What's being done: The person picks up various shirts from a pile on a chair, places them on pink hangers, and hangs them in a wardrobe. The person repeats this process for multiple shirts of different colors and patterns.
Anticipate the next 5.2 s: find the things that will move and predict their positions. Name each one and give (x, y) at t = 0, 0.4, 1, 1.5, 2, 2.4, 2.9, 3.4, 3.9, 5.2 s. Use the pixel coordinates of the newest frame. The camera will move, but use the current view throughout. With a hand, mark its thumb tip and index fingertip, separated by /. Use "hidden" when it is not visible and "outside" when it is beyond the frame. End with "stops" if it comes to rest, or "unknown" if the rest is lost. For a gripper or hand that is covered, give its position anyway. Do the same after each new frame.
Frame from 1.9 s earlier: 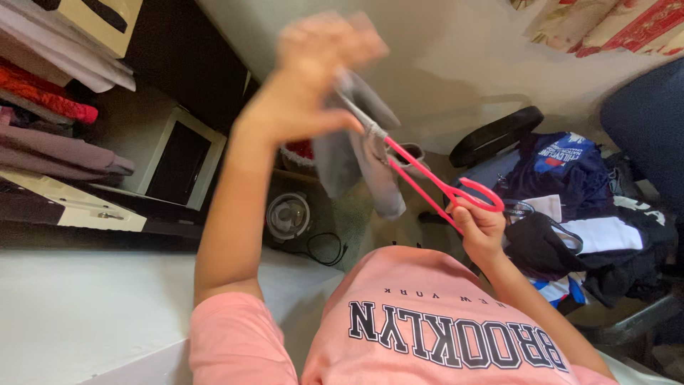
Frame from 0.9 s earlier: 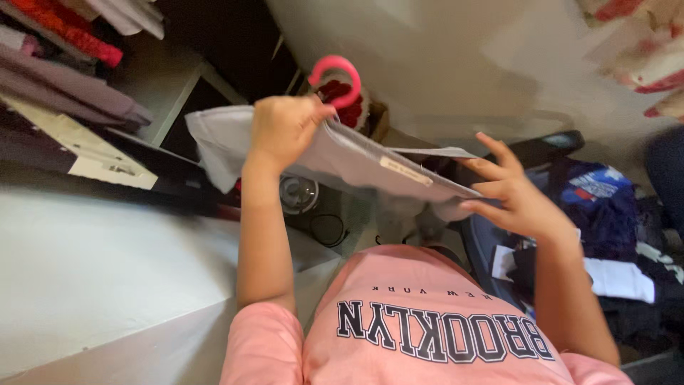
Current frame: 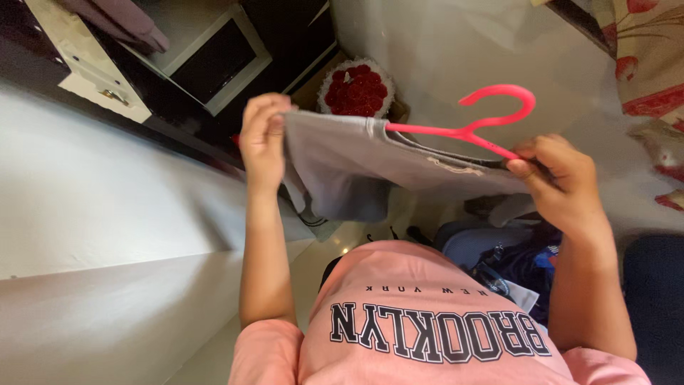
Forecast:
gray t-shirt: (369, 166) (391, 195) (352, 158) (288, 72) outside outside outside outside outside outside
thin coral-pink hanger: (465, 134) (405, 144) (316, 87) outside outside hidden hidden hidden hidden hidden
left hand: (298, 123)/(296, 112) (335, 151)/(321, 145) (257, 82)/(244, 89) (244, 52)/(252, 52) outside outside outside outside outside (346, 160)/(351, 141)
right hand: (504, 165)/(510, 159) (483, 185)/(484, 172) (443, 151)/(423, 140) (275, 41)/(259, 23) outside outside outside outside outside (353, 146)/(360, 137)

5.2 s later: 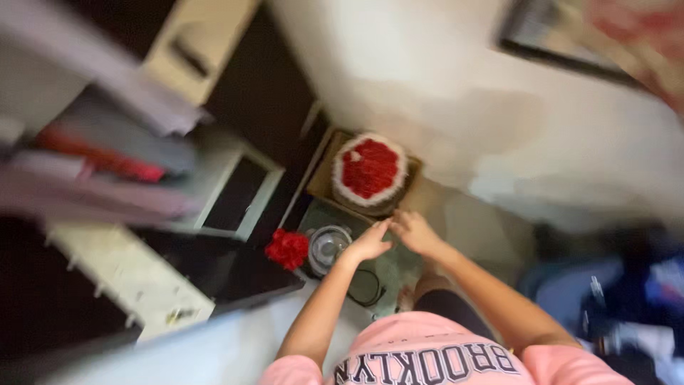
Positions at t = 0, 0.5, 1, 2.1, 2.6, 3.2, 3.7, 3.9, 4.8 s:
black printed t-shirt: hidden outside outside outside outside (677, 290) (551, 317) (534, 337) outside
left hand: (395, 247)/(391, 226) (490, 299)/(496, 284) (583, 359)/(589, 346) (639, 376)/(639, 345) outside (609, 297)/(610, 278) (555, 288)/(554, 260) (524, 299)/(517, 290) (572, 220)/(599, 198)
right hand: (397, 232)/(398, 219) (555, 313)/(572, 303) outside outside outside (682, 316)/outside (549, 283)/(571, 243) (541, 285)/(559, 241) outside

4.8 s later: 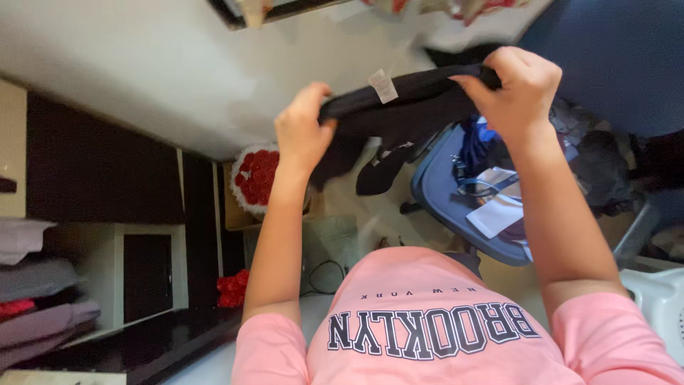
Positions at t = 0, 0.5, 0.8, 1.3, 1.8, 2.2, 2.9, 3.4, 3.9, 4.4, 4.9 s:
black printed t-shirt: (401, 112) (514, 129) (525, 118) (511, 124) (515, 118) (485, 91) (252, 143) (230, 206) (239, 173) (141, 167) (226, 174)
wide bright pink hanger: hidden hidden hidden outside outside (643, 91) (362, 166) (261, 150) (225, 125) (148, 95) (162, 120)
left hand: (333, 121)/(329, 94) (521, 99)/(527, 101) (569, 143)/(565, 141) (530, 171)/(527, 166) (560, 95)/(540, 107) (461, 71)/(451, 78) (346, 153)/(333, 137) (207, 155)/(170, 160) (190, 138)/(167, 144) (142, 188)/(169, 186) (185, 212)/(208, 222)
right hand: (461, 80)/(485, 78) (567, 149)/(566, 139) outside outside outside outside (381, 185)/(381, 183) (305, 186)/(286, 196) (251, 136)/(257, 119) (187, 110)/(183, 113) (194, 131)/(198, 132)

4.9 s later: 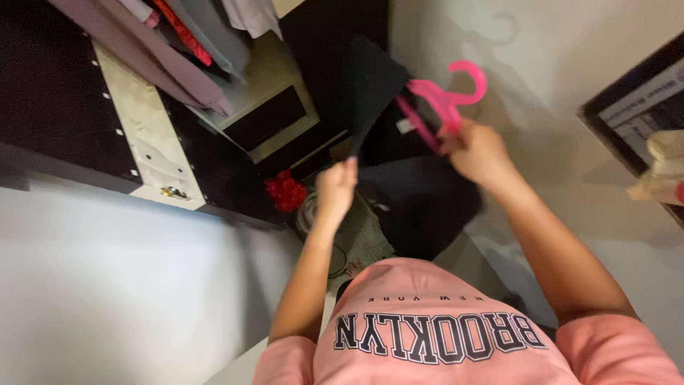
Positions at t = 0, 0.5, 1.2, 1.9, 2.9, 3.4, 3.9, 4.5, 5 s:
black printed t-shirt: (411, 182) (370, 212) (366, 150) (331, 115) (281, 65) outside outside outside outside
wide bright pink hanger: (438, 99) (326, 142) (387, 70) (284, 34) outside hidden hidden hidden hidden
left hand: (355, 161)/(354, 181) (329, 189)/(321, 195) (274, 159)/(274, 159) (298, 46)/(298, 41) outside outside (159, 13)/(141, 6) outside (226, 50)/(188, 43)
right hand: (443, 136)/(443, 137) (352, 167)/(357, 163) (392, 104)/(388, 105) (349, 98)/(366, 84) outside outside unknown

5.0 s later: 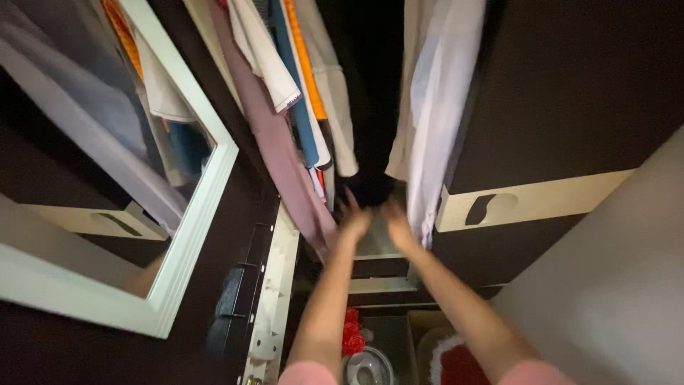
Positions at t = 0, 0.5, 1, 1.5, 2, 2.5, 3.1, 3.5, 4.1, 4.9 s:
left hand: (373, 206)/(346, 186) outside outside outside outside unknown
right hand: (384, 201)/(391, 189) (413, 370)/(413, 358) outside outside outside unknown

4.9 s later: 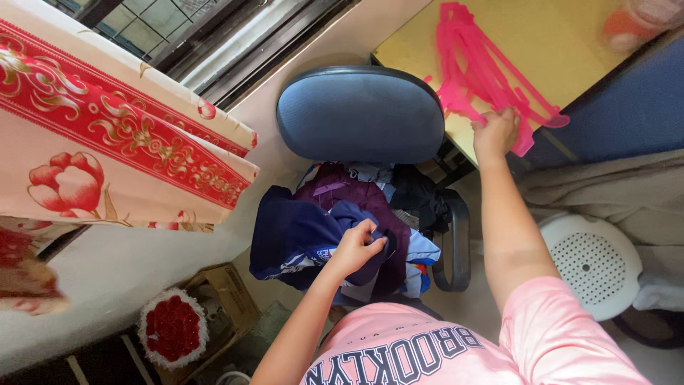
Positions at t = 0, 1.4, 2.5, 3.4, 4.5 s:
navy printed jersey: (305, 235) (166, 340) outside outside outside
bright pink notched hanger: (486, 102) (226, 303) outside outside outside
left hand: (384, 241)/(372, 237) outside outside outside outside
right hand: (472, 125)/(483, 117) (247, 277)/(252, 267) outside outside outside

